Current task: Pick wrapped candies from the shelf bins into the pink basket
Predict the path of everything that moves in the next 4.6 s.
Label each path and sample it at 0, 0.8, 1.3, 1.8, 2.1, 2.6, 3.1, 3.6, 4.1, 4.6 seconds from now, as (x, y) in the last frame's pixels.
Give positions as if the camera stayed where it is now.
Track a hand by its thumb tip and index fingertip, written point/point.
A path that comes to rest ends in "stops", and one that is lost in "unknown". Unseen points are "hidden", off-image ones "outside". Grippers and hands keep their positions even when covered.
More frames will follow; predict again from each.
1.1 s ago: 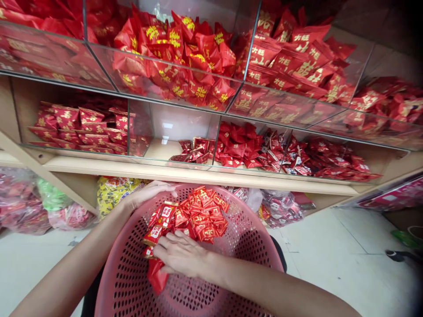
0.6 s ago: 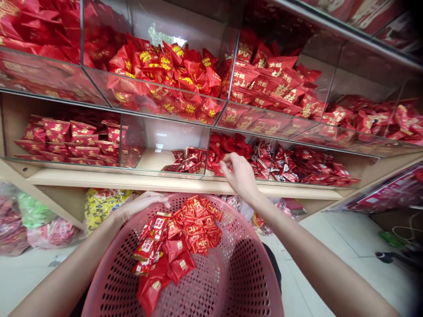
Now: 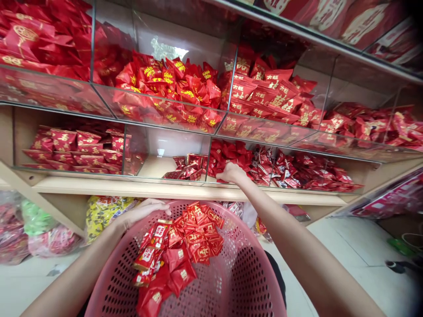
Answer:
red wrapped candy with pale gold label: hidden (207, 207) (182, 227) (172, 223) (174, 221) (176, 220) (188, 281) (183, 277) (176, 281) (184, 275)
left hand: (168, 207)/(171, 216) (169, 207)/(172, 216) (170, 209)/(173, 217) (168, 218)/(166, 222) (169, 215)/(165, 221) (170, 214)/(166, 219) (169, 206)/(172, 216) (170, 207)/(172, 216) (169, 207)/(174, 207) (167, 208)/(169, 211)
right hand: (216, 178)/(224, 173) (213, 210)/(207, 203) (182, 239)/(184, 229) (175, 228)/(178, 218) (179, 229)/(183, 233) (182, 227)/(187, 233) (198, 277)/(208, 279) (193, 268)/(196, 277) (187, 288)/(185, 289) (243, 225)/(244, 220)

